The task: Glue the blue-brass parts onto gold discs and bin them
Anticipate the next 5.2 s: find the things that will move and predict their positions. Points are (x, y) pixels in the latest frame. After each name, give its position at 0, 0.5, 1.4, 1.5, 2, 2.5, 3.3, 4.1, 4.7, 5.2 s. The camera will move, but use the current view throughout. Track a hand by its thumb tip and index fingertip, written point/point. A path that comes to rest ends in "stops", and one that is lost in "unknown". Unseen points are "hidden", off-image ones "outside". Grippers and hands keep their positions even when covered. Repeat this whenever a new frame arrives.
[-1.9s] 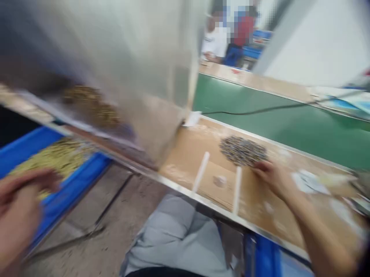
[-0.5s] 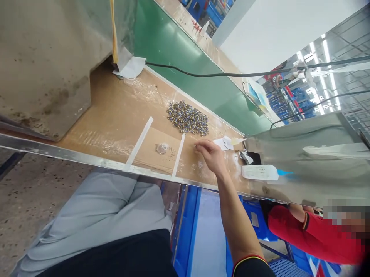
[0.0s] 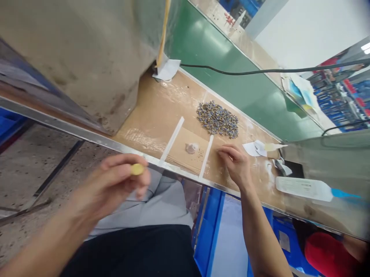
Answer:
gold disc: (137, 169) (166, 162) (170, 156) (170, 156) (170, 156) (169, 156) (170, 156) (183, 165) stops
small blue-brass part: hidden hidden (194, 146) (194, 146) (193, 147) (193, 147) (199, 145) (191, 165) (188, 165) (187, 166)
left hand: (137, 162)/(144, 162) (165, 165)/(168, 156) (172, 156)/(172, 152) (173, 156)/(172, 152) (172, 155)/(172, 152) (173, 156)/(172, 152) (173, 155)/(173, 152) (186, 165)/(184, 161) stops
right hand: (220, 151)/(215, 152) (221, 152)/(219, 150) (202, 146)/(195, 146) (202, 146)/(195, 146) (201, 146)/(194, 147) (201, 147)/(193, 147) (205, 145)/(200, 143) (197, 166)/(195, 164) (195, 166)/(191, 165) (194, 166)/(189, 165)

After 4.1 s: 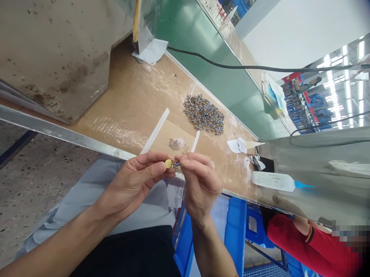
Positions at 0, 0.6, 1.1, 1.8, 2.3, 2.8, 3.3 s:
small blue-brass part: (177, 164) (173, 164) (172, 165) (173, 164) (173, 170) (171, 173) (175, 178)
left hand: (171, 164)/(169, 159) (169, 165)/(168, 159) (169, 166)/(168, 160) (171, 163)/(170, 159) (172, 169)/(175, 165) (171, 169)/(167, 155) (172, 172)/(170, 160)
right hand: (184, 165)/(182, 164) (181, 165)/(177, 164) (180, 165)/(175, 165) (184, 168)/(175, 166) (176, 182)/(174, 177) (171, 182)/(170, 180) (179, 172)/(176, 168)

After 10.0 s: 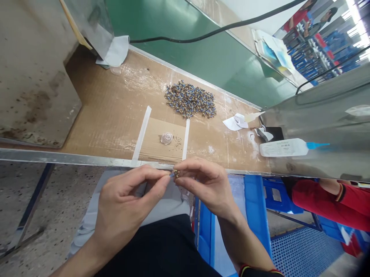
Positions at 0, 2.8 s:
small blue-brass part: (176, 173) (206, 122)
right hand: (174, 182)/(175, 169) (207, 128)/(205, 120)

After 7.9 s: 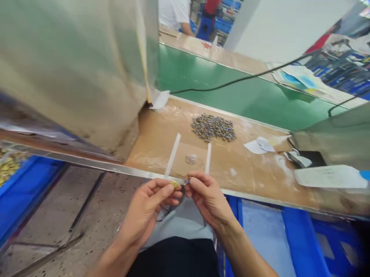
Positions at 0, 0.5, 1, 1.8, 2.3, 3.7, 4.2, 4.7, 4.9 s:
small blue-brass part: (186, 182) (195, 181) (209, 161) (195, 156) (195, 156) (199, 153) (199, 154) (206, 153) (200, 166)
gold disc: (175, 185) (192, 182) (187, 179) (178, 167) (178, 167) (178, 167) (178, 167) (176, 166) (181, 172)
left hand: (179, 185)/(176, 184) (195, 181)/(191, 186) (188, 178)/(189, 175) (180, 166)/(180, 163) (179, 166)/(180, 163) (180, 167)/(180, 163) (180, 167)/(180, 163) (178, 166)/(178, 162) (182, 171)/(183, 168)
right hand: (192, 182)/(190, 177) (194, 180)/(194, 177) (209, 161)/(211, 157) (202, 155)/(196, 154) (201, 155)/(194, 154) (204, 153)/(199, 151) (205, 153)/(200, 151) (210, 154)/(208, 151) (204, 165)/(201, 162)

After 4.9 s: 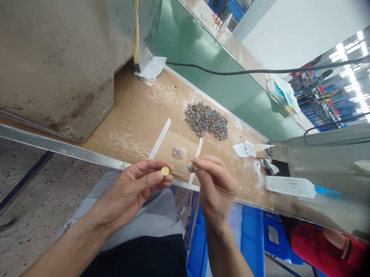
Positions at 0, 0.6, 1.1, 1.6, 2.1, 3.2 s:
small blue-brass part: (192, 168) (181, 183) stops
gold disc: (165, 171) (174, 184) (173, 184) (174, 186) (175, 186) (182, 179)
left hand: (168, 172)/(167, 165) (175, 182)/(176, 176) (175, 182)/(176, 176) (177, 184)/(177, 178) (181, 185)/(178, 179) (180, 182)/(189, 175)
right hand: (197, 166)/(196, 163) (186, 179)/(184, 179) (185, 180)/(183, 180) (185, 181)/(184, 182) (189, 183)/(187, 184) (192, 192)/(188, 187)

